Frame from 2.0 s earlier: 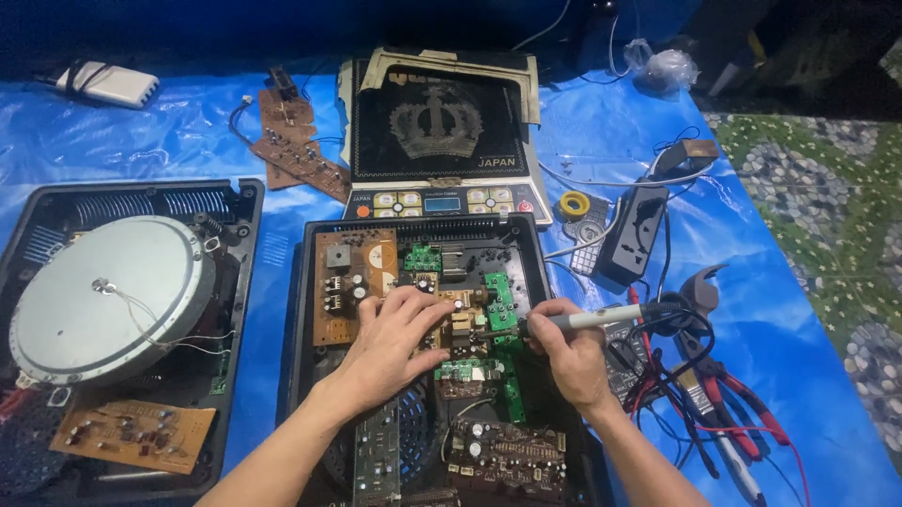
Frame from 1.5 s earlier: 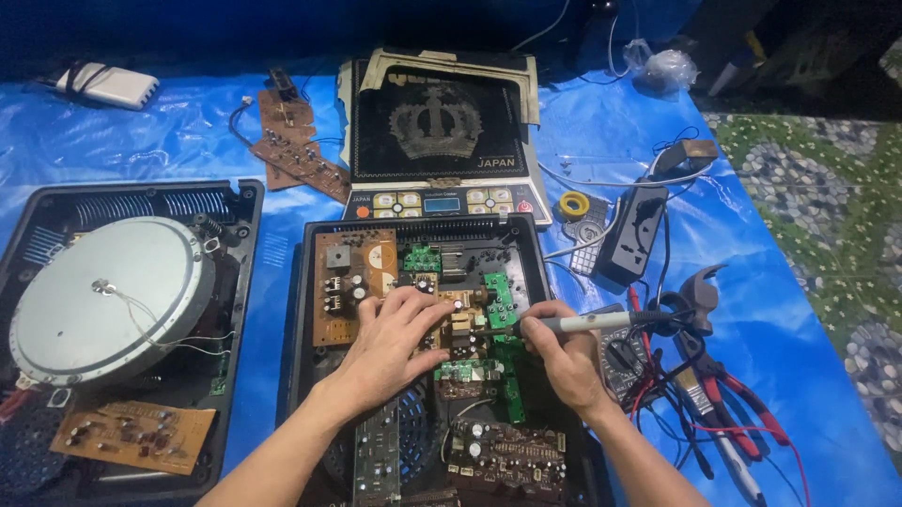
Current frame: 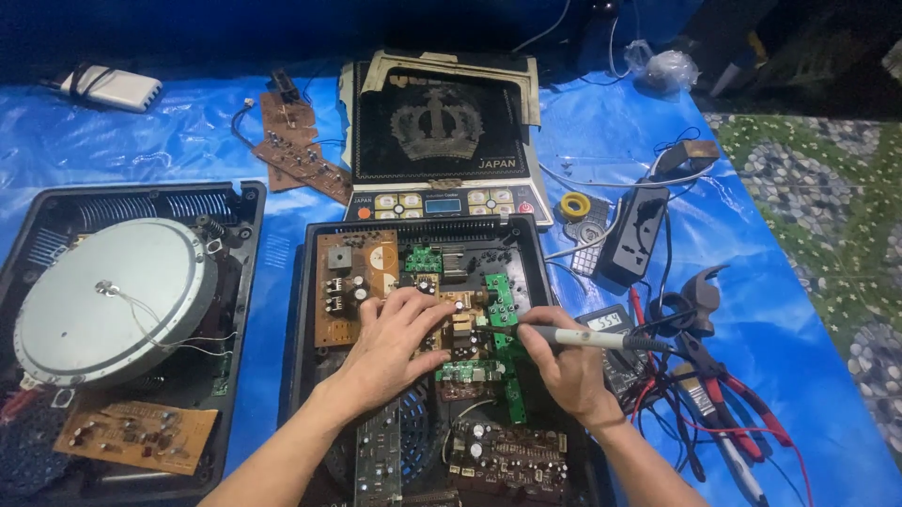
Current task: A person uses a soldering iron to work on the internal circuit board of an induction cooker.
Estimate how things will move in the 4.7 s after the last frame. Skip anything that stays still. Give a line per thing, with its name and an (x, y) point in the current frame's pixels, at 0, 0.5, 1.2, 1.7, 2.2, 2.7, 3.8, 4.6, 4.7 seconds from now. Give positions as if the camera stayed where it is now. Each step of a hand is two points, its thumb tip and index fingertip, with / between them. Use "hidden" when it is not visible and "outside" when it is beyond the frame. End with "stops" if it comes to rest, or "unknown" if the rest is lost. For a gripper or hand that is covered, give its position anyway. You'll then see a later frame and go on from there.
grey soldering iron: (575, 337) (576, 334) (585, 336) (584, 339) (583, 339) (579, 338) (591, 335) stops
right hand: (523, 326)/(521, 322) (525, 327)/(521, 324) (536, 326)/(530, 325) (536, 328)/(529, 329) (532, 333)/(527, 330) (529, 328)/(526, 325) (545, 323)/(540, 321) stops

